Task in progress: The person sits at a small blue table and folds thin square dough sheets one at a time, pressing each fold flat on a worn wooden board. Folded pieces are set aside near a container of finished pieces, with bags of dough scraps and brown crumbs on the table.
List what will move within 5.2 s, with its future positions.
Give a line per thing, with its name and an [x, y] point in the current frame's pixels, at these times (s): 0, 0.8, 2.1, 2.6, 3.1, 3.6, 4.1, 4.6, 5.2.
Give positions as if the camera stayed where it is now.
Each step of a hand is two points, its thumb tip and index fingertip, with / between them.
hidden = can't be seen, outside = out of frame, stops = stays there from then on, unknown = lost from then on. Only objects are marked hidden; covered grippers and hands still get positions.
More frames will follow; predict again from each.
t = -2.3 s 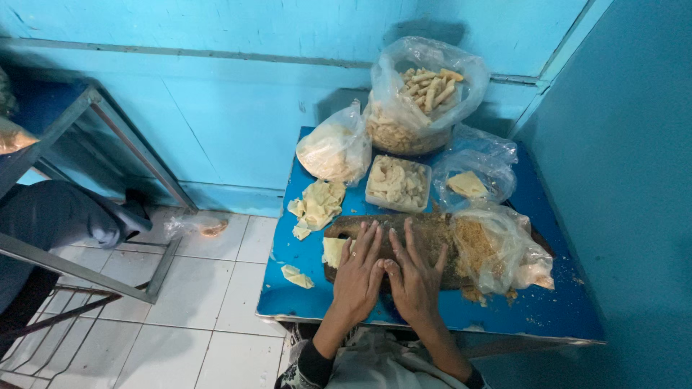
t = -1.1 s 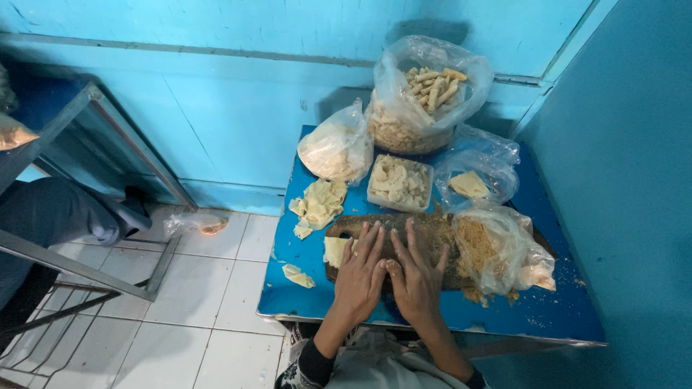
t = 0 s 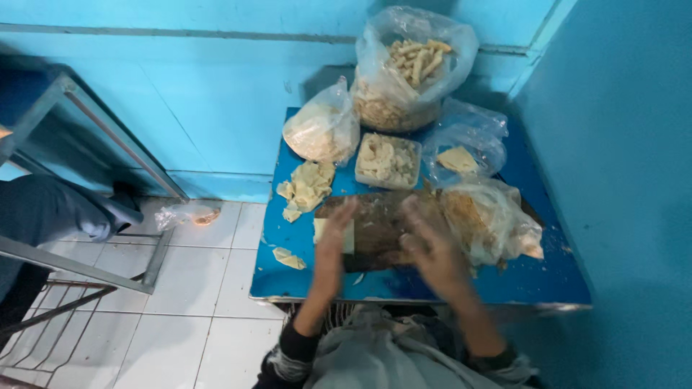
stack of square dough sheets: [333, 234] [333, 234] [341, 226] [362, 224] [333, 288] [460, 251] [398, 283] [407, 218] [382, 227]
left hand: [339, 229]/[352, 202] [338, 264]/[319, 226] [333, 226]/[333, 193] [343, 268]/[334, 222] [332, 258]/[327, 231] [332, 257]/[328, 232] [342, 272]/[338, 242] [331, 261]/[328, 254] [369, 232]/[364, 215]
right hand: [404, 238]/[408, 203] [450, 168]/[457, 156] [378, 225]/[373, 201] [365, 225]/[367, 215] [349, 286]/[338, 276] [470, 250]/[462, 242] [418, 276]/[412, 266] [410, 217]/[407, 212] [393, 213]/[386, 205]

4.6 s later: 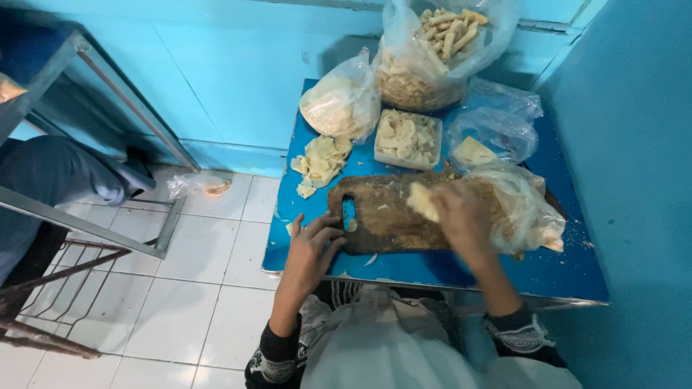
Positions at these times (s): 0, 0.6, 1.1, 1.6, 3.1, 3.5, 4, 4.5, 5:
stack of square dough sheets: [424, 202] [398, 210] [385, 207] [381, 211] [386, 204] [391, 208] [391, 210] [333, 205] [353, 205]
thin square dough sheet: hidden hidden hidden hidden hidden hidden hidden [434, 186] [380, 205]
left hand: [343, 241]/[341, 233] [384, 214]/[379, 196] [365, 209]/[366, 196] [377, 215]/[378, 218] [389, 217]/[383, 213] [387, 214]/[382, 213] [382, 211]/[382, 211] [322, 207]/[321, 206] [343, 211]/[343, 207]
right hand: [427, 202]/[424, 196] [409, 196]/[403, 187] [394, 212]/[391, 202] [400, 211]/[395, 207] [403, 216]/[403, 208] [408, 214]/[406, 208] [417, 203]/[407, 205] [439, 187]/[441, 182] [389, 232]/[387, 218]

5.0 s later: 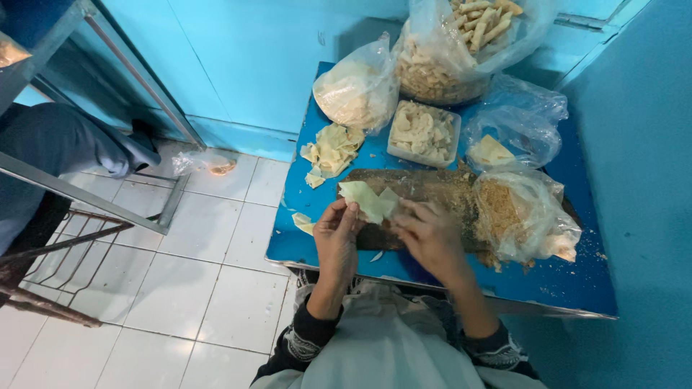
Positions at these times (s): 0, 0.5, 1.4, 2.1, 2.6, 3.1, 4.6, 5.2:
stack of square dough sheets: [362, 200] [371, 207] [388, 212] [388, 206] [387, 203] [393, 212] [316, 215] [321, 218]
thin square dough sheet: [390, 202] [394, 203] hidden hidden hidden hidden hidden [397, 219]
left hand: [351, 205]/[351, 200] [359, 204]/[360, 202] [384, 212]/[384, 207] [387, 218]/[389, 208] [386, 219]/[392, 212] [383, 216]/[386, 218] [353, 228]/[360, 209] [393, 243]/[399, 225]
right hand: [398, 230]/[397, 216] [389, 239]/[391, 222] [405, 214]/[403, 210] [405, 222]/[405, 211] [399, 223]/[402, 204] [416, 210]/[414, 204] [393, 193]/[398, 187] [432, 170]/[432, 159]

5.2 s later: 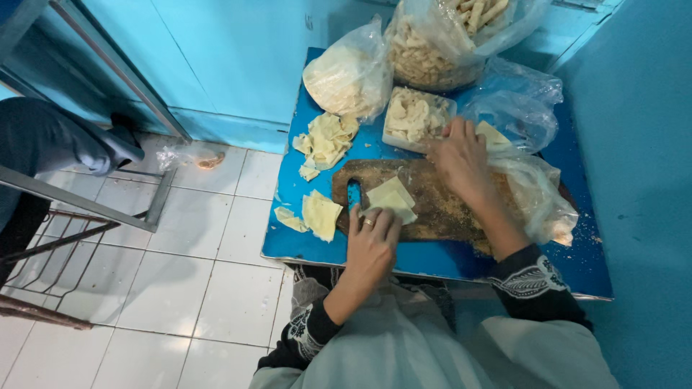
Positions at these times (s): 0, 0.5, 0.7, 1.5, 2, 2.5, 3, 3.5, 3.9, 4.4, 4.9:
left hand: [392, 233]/[397, 215] [387, 235]/[394, 215] [387, 237]/[394, 217] [387, 236]/[394, 215] [385, 231]/[392, 216] [394, 237]/[383, 215] [383, 237]/[373, 214] [385, 238]/[374, 214] [373, 222]/[364, 206] [372, 210]/[364, 205] [376, 210]/[372, 208]
right hand: [428, 158]/[428, 146] [439, 151]/[439, 147] [432, 149]/[434, 142] [409, 214]/[399, 177] [474, 192]/[456, 163] [486, 226]/[489, 198] [479, 230]/[486, 214] [473, 203]/[473, 191] [450, 209]/[450, 186] [439, 194]/[441, 178] [401, 206]/[403, 184]

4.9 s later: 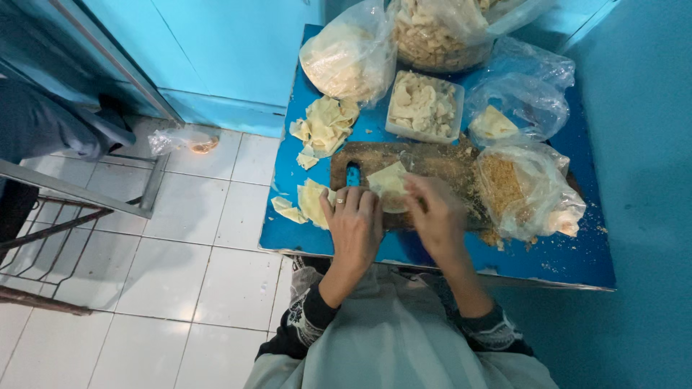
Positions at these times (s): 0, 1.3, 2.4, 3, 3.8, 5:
left hand: [378, 201]/[373, 199] [378, 203]/[378, 193] [385, 197]/[382, 191] [380, 198]/[378, 185] [383, 193]/[383, 187] [382, 197]/[381, 169]
right hand: [404, 197]/[406, 174] [394, 223]/[399, 199] [402, 189]/[404, 182] [400, 190]/[405, 185] [404, 198]/[405, 190] [399, 166]/[404, 158]

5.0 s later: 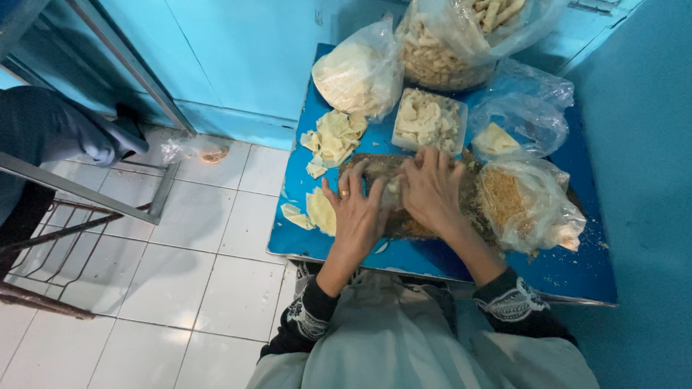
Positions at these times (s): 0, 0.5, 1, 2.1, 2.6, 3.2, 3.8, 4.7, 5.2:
thin square dough sheet: [394, 186] [416, 176] hidden hidden hidden hidden hidden hidden hidden
left hand: [387, 207]/[386, 179] [380, 219]/[389, 205] [376, 222]/[386, 204] [374, 199]/[373, 196] [386, 197]/[391, 182] [388, 199]/[386, 193] [385, 195]/[384, 190] [384, 199]/[393, 185] [384, 199]/[384, 194]
right hand: [403, 177]/[409, 170] [418, 181]/[424, 173] [535, 44]/outside [394, 206]/[388, 191] [412, 198]/[419, 193] [414, 189]/[419, 185] [402, 203]/[404, 189] [404, 202]/[406, 189] [403, 191]/[403, 184]

